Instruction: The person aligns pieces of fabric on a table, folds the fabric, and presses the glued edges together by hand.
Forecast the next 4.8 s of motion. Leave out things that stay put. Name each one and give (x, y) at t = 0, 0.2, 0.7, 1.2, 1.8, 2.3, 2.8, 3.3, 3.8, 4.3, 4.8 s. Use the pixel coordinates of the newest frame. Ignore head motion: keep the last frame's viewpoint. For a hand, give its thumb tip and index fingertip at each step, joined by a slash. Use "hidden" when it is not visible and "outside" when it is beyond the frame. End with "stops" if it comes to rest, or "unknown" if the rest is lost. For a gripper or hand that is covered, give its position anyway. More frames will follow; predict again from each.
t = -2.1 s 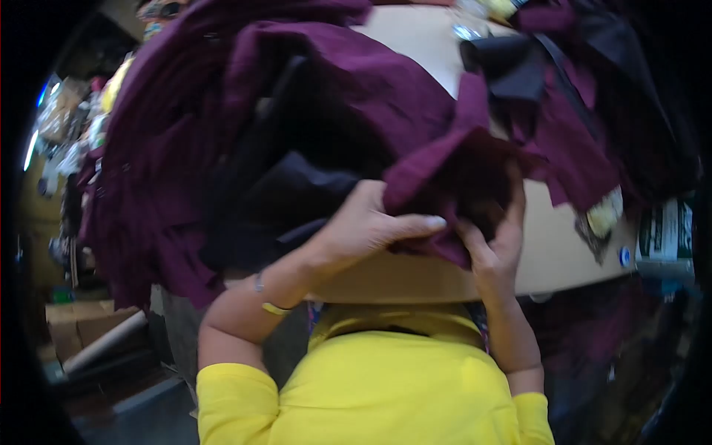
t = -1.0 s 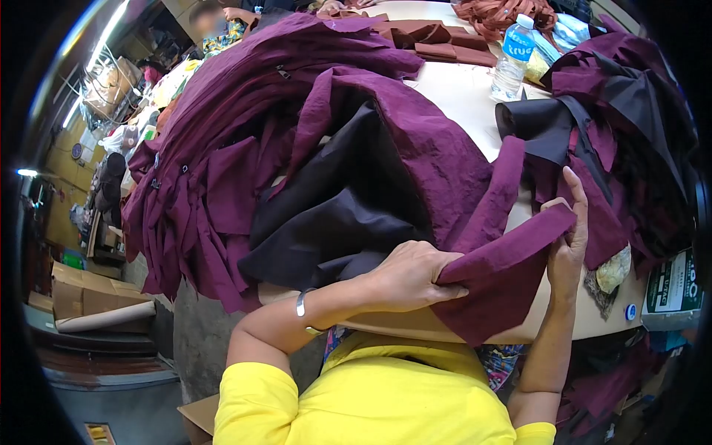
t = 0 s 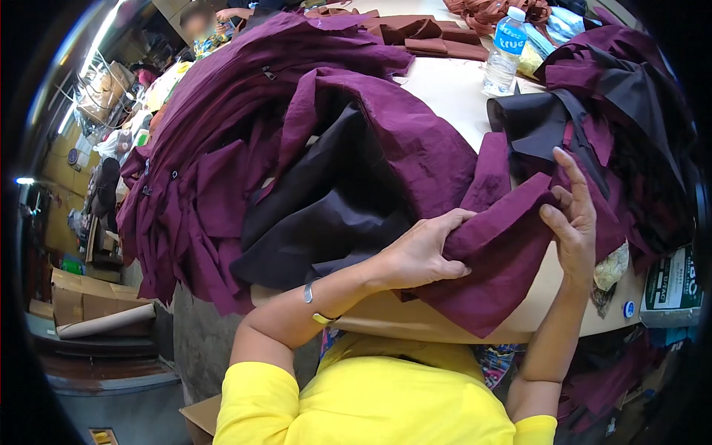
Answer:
purple zippered fabric piece with black lining: (392, 187) (397, 187) (401, 186) (411, 197) (434, 198) (409, 188) (406, 186) (408, 182) (415, 189) (419, 199) (417, 200)
left hand: (471, 274)/(480, 221) (473, 268)/(479, 232) (475, 256)/(480, 219) (485, 264)/(490, 219) (478, 248)/(486, 216) (501, 268)/(511, 217) (493, 259)/(498, 243) (495, 256)/(498, 241) (482, 255)/(488, 239) (461, 239)/(465, 238) (458, 260)/(462, 252)
right hand: (541, 207)/(558, 151) (535, 210)/(548, 157) (521, 223)/(534, 169) (520, 221)/(527, 173) (519, 209)/(518, 177) (524, 212)/(523, 174) (525, 212)/(526, 177) (521, 224)/(527, 172) (530, 211)/(540, 171) (536, 202)/(538, 172) (540, 195)/(545, 171)

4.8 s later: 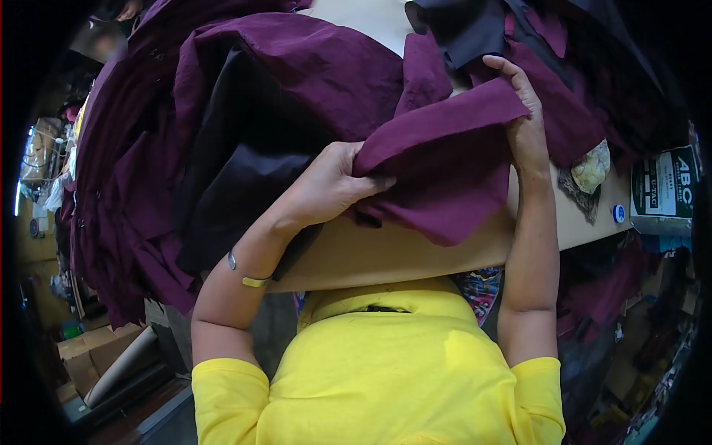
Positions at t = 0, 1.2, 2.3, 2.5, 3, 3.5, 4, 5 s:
purple zippered fabric piece with black lining: (328, 122) (334, 124) (367, 132) (375, 135) (380, 135) (377, 137) (379, 138) (371, 138)
left hand: (395, 179)/(401, 170) (344, 135)/(365, 172) (400, 249)/(403, 214) (402, 255)/(404, 242) (395, 191)/(414, 181) (432, 199)/(440, 192) (430, 194)/(437, 190) (380, 213)/(423, 195)
right hand: (486, 87)/(486, 58) (488, 96)/(472, 71) (455, 181)/(462, 130) (456, 177)/(466, 132) (456, 178)/(467, 135) (463, 175)/(467, 136) (472, 172)/(480, 135) (473, 171)/(475, 136)

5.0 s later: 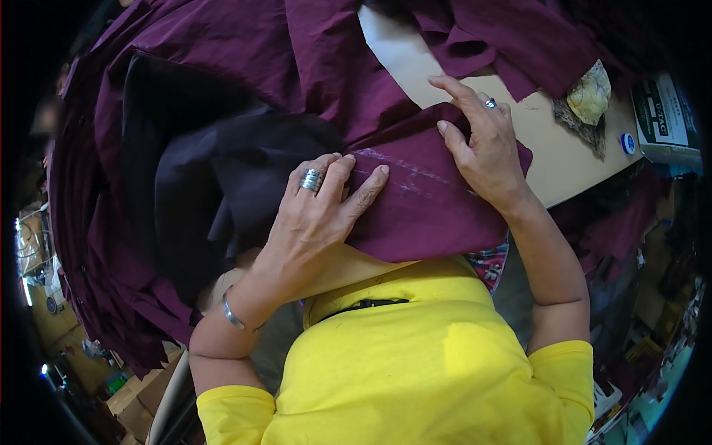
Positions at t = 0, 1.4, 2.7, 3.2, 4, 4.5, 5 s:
purple zippered fabric piece with black lining: (303, 122) (200, 125) (257, 144) (188, 206) (262, 101) (235, 53) (219, 117)
left hand: (340, 204)/(385, 170) (197, 242)/(195, 211) (222, 193)/(214, 157) (74, 263)/(69, 221) (194, 228)/(187, 195) (132, 112)/(130, 93) (136, 199)/(142, 187)
right hand: (443, 124)/(433, 80) (366, 169)/(302, 109) (380, 138)/(346, 91) (299, 81)/(261, 20) (347, 149)/(289, 108) unknown

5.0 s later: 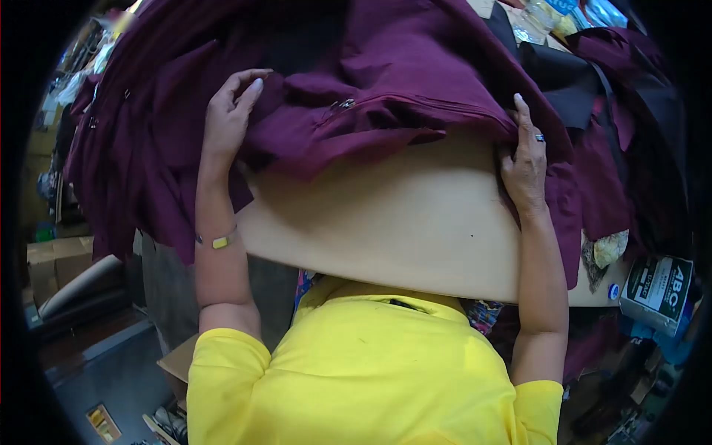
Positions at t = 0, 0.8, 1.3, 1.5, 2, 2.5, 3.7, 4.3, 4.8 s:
purple zippered fabric piece with black lining: (395, 89) (352, 91) (351, 110) (341, 111) (344, 116) (439, 104) hidden outside outside
left hand: (258, 79)/(267, 74) (185, 130)/(200, 115) (240, 181)/(235, 149) (243, 185)/(236, 145) (264, 207)/(236, 134) (264, 158)/(255, 114) unknown
right hand: (509, 147)/(517, 94) (513, 141)/(510, 91) (338, 234)/(296, 215) (341, 231)/(302, 212) (344, 231)/(304, 211) (495, 174)/(493, 137) unknown

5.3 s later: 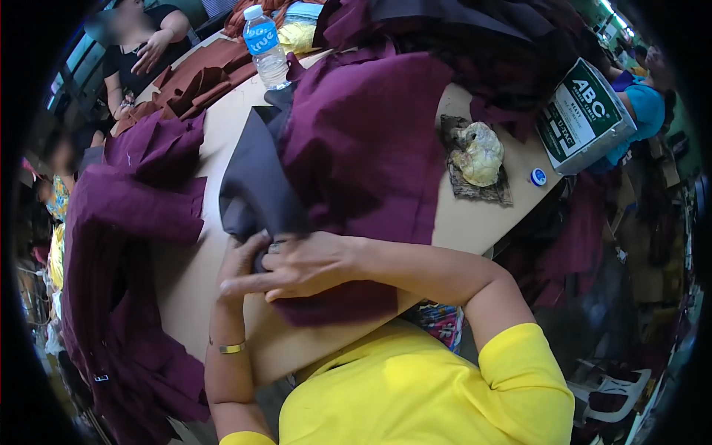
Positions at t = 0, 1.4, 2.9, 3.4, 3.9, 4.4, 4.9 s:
purple fabric piece with black lining: (334, 178) (247, 253) (254, 263) (246, 278) (238, 297) (235, 298) (184, 292)
black thread snips: hidden hidden (293, 200) (293, 200) (293, 200) (311, 182) (333, 162)
left hand: (265, 241)/(253, 211) (297, 316)/(285, 273) (328, 286)/(329, 279) (357, 265)/(357, 243) (287, 282)/(271, 269) (289, 297)/(271, 277) (149, 241)/(159, 212)
right hand: (275, 280)/(228, 271) (347, 198)/(336, 160) (351, 144)/(321, 120) (387, 183)/(355, 152) (372, 196)/(333, 176) (377, 196)/(334, 183) (282, 149)/(244, 134)

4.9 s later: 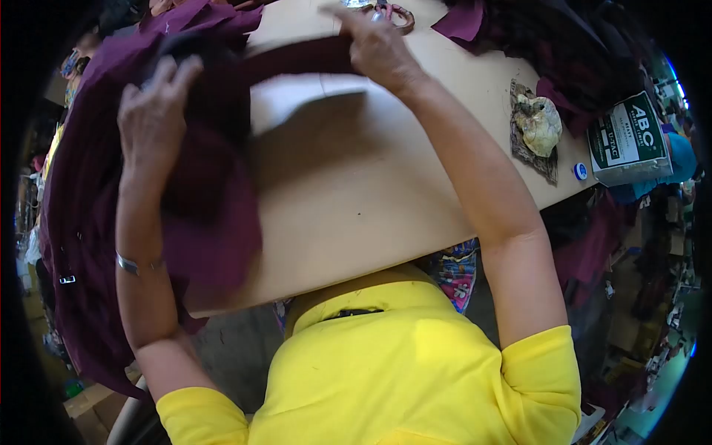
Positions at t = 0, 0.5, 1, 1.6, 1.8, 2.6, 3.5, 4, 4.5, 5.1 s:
purple fabric piece with black lining: (206, 145) (253, 160) (214, 134) (270, 140) (284, 136) (283, 139) (265, 144) (266, 143) (275, 144) (265, 155)
left hand: (168, 100)/(194, 69) (320, 193)/(340, 159) (235, 164)/(273, 135) (304, 183)/(341, 160) (305, 182)/(344, 160) (301, 183)/(343, 159) (313, 185)/(348, 160) (315, 185)/(343, 161) (306, 189)/(332, 168) (301, 206)/(321, 194)
right hand: (362, 43)/(328, 14) (433, 100)/(407, 73) (399, 92)/(362, 73) (448, 128)/(444, 92) (542, 187)/(550, 162) (495, 242)/(509, 213) (457, 136)/(445, 108) (461, 134)/(445, 105) (449, 142)/(422, 113) (437, 147)/(409, 116)

